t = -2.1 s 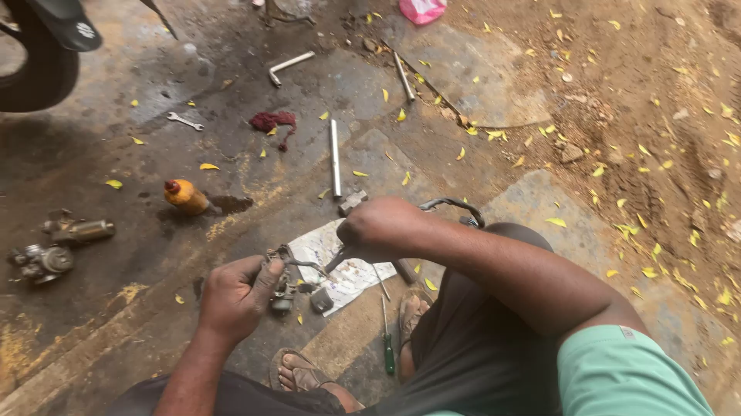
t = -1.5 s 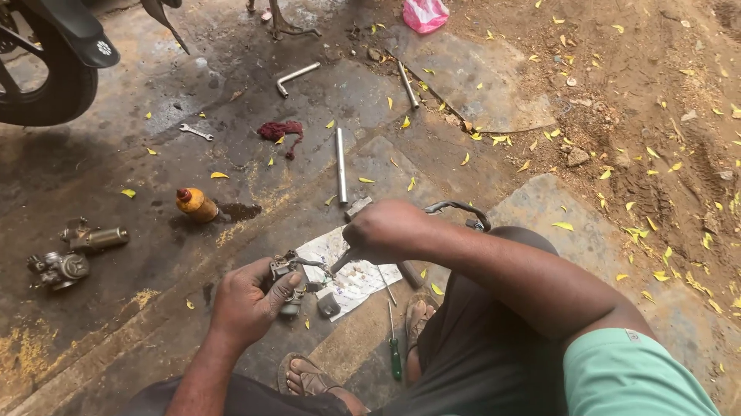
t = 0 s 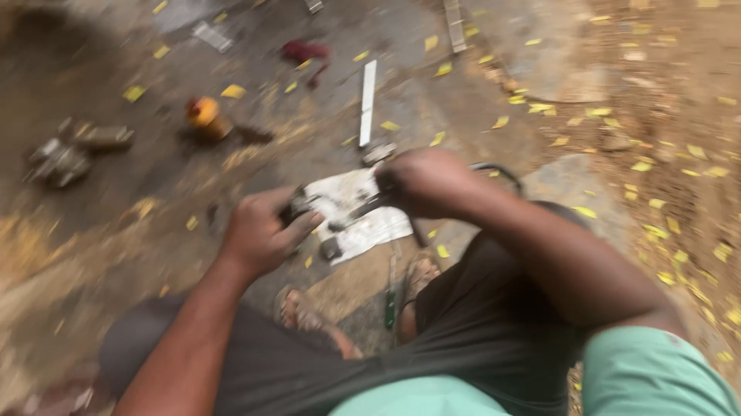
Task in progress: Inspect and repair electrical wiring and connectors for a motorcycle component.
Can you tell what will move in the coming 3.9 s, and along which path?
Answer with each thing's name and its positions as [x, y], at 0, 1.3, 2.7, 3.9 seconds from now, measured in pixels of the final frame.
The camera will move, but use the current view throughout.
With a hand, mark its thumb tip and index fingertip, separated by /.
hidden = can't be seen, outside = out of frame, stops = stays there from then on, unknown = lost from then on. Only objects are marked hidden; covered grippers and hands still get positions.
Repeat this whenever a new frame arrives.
black wiring harness with switches and connectors: [345, 220] [312, 203] [315, 215] [322, 218]
left hand: [320, 217]/[302, 211] [288, 180]/[271, 173] [324, 220]/[309, 199] [328, 227]/[311, 209]
right hand: [384, 200]/[393, 192] [351, 231]/[355, 211] [348, 248]/[339, 213] [342, 251]/[340, 221]

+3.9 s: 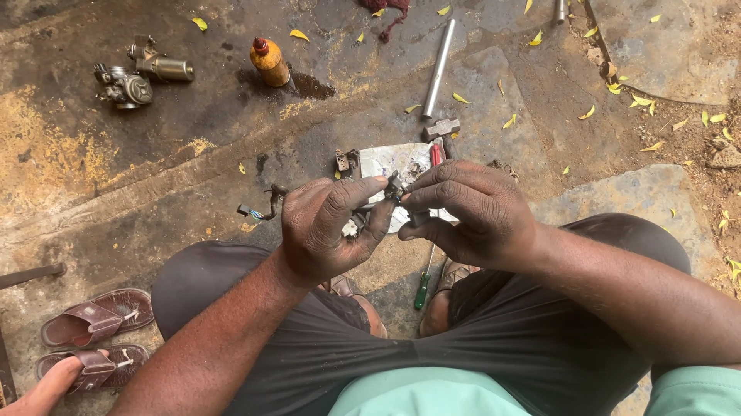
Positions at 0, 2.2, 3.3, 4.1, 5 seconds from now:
black wiring harness with switches and connectors: [388, 196] [290, 158] [376, 192] stops
left hand: [391, 206]/[379, 185] [305, 155]/[288, 130] [373, 217]/[375, 160] [344, 216]/[376, 160] [382, 202]/[380, 180]
right hand: [403, 237]/[410, 205] [551, 193]/[552, 156] [431, 177]/[403, 159] [436, 163]/[408, 150] [412, 193]/[387, 155]

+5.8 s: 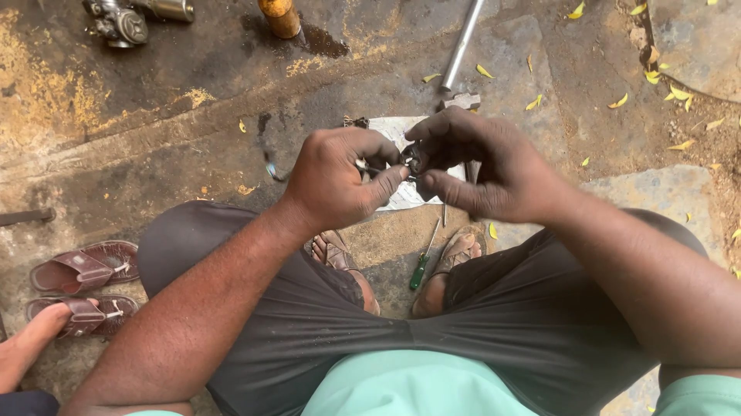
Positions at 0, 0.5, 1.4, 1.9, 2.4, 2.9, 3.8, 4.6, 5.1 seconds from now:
black wiring harness with switches and connectors: [405, 162] [408, 169] [409, 177] [406, 175] [406, 177] [407, 174] [413, 182] [408, 153] [426, 179]
left hand: [398, 170]/[392, 164] [396, 170]/[393, 166] [401, 180]/[394, 172] [401, 180]/[393, 173] [400, 179]/[393, 170] [402, 178]/[391, 171] [401, 181]/[389, 179] [399, 157]/[384, 159] [412, 176]/[400, 137]
right hand: [430, 190]/[415, 145] [439, 195]/[419, 134] [436, 185]/[418, 142] [420, 186]/[416, 148] [419, 183]/[414, 148] [416, 181]/[413, 146] [420, 178]/[418, 148] [418, 189]/[420, 148] [455, 142]/[432, 113]

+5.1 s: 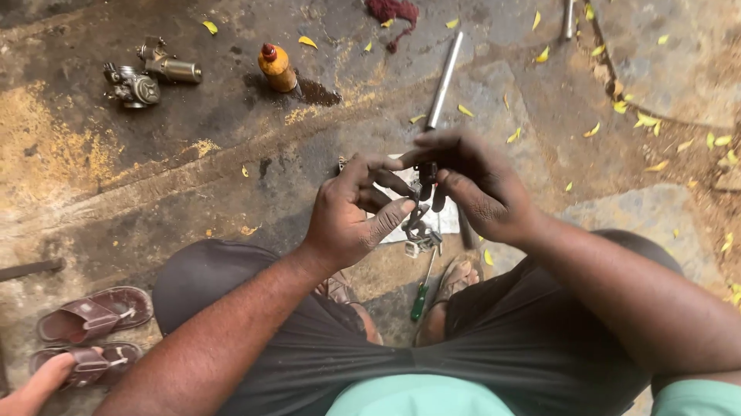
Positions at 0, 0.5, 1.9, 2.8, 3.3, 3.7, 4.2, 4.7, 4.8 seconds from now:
black wiring harness with switches and connectors: [421, 206] [417, 206] [430, 216] [406, 185] [458, 152] [475, 124] [470, 103] [442, 100] [435, 124]
dark metal switch housing: [344, 165] [344, 165] [344, 165] [344, 165] [344, 165] [365, 149] [389, 131] [408, 116] [394, 130]
left hand: [408, 203]/[396, 170] [411, 207]/[407, 183] [410, 232]/[412, 207] [386, 190]/[381, 172] [370, 138]/[363, 124] [364, 167]/[327, 163] [391, 142]/[384, 111] [413, 135]/[406, 97] [394, 158]/[386, 107]
right hand: [444, 172]/[422, 148] [436, 170]/[422, 134] [423, 178]/[410, 158] [423, 177]/[409, 168] [458, 129]/[463, 133] [479, 101]/[481, 106] [481, 76]/[483, 83] [456, 91]/[461, 92] [435, 116]/[442, 110]

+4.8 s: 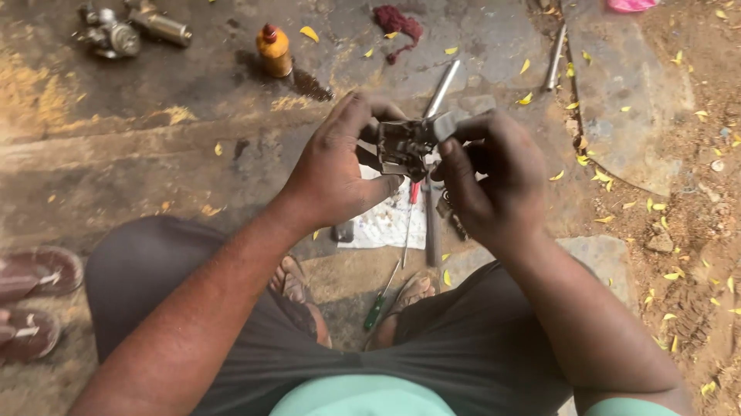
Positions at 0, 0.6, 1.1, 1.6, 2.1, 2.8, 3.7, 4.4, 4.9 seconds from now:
black wiring harness with switches and connectors: [446, 150] [388, 202] [385, 192] [399, 198] [414, 220] [423, 202] [396, 180] [379, 182] [374, 186]
dark metal switch housing: [398, 148] [366, 190] [364, 186] [375, 186] [371, 181] [371, 245] [364, 240] [358, 232] [352, 231]
left hand: [394, 177]/[398, 124] [373, 207]/[363, 171] [373, 205]/[357, 165] [383, 216]/[363, 166] [359, 207]/[360, 161] [386, 225]/[399, 215] [381, 198]/[390, 209] [353, 172]/[387, 188] [338, 165]/[372, 192]
right hand: [448, 142]/[455, 137] [398, 195]/[394, 183] [390, 199]/[386, 172] [398, 193]/[392, 167] [413, 193]/[407, 167] [445, 155]/[442, 117] [416, 160]/[421, 137] [381, 208]/[382, 176] [394, 212]/[405, 194]

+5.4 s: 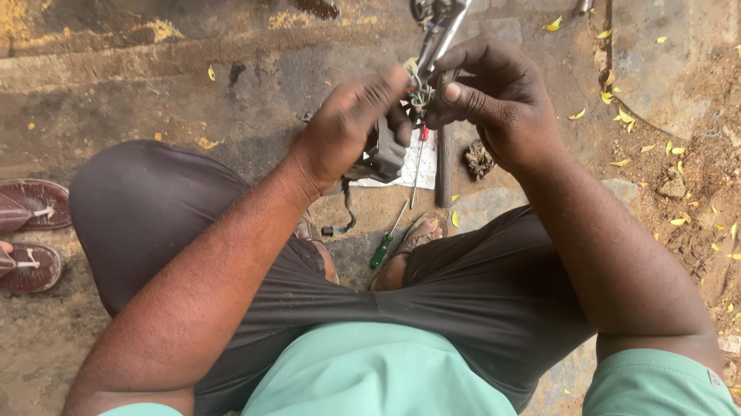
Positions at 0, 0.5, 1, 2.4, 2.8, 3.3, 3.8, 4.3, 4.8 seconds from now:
black wiring harness with switches and connectors: [418, 87] [414, 93] [417, 88] [409, 86] [414, 85] [411, 93] [418, 95] [433, 121] [444, 114]
dark metal switch housing: [382, 156] [385, 160] [388, 158] [387, 156] [383, 154] [381, 150] [385, 157] [389, 174] [380, 160]
left hand: [388, 69]/[413, 113] [423, 119]/[422, 110] [419, 113]/[422, 108] [406, 94]/[407, 113] [407, 96]/[398, 101] [391, 83]/[398, 106] [403, 109]/[407, 114] [402, 140]/[415, 140] [410, 123]/[409, 119]
right hand: [449, 92]/[443, 71] [460, 84]/[447, 69] [462, 71]/[455, 56] [439, 112]/[458, 111] [441, 106]/[452, 99] [448, 92]/[457, 87] [478, 88]/[468, 92] [455, 92]/[441, 78] [446, 104]/[440, 93]

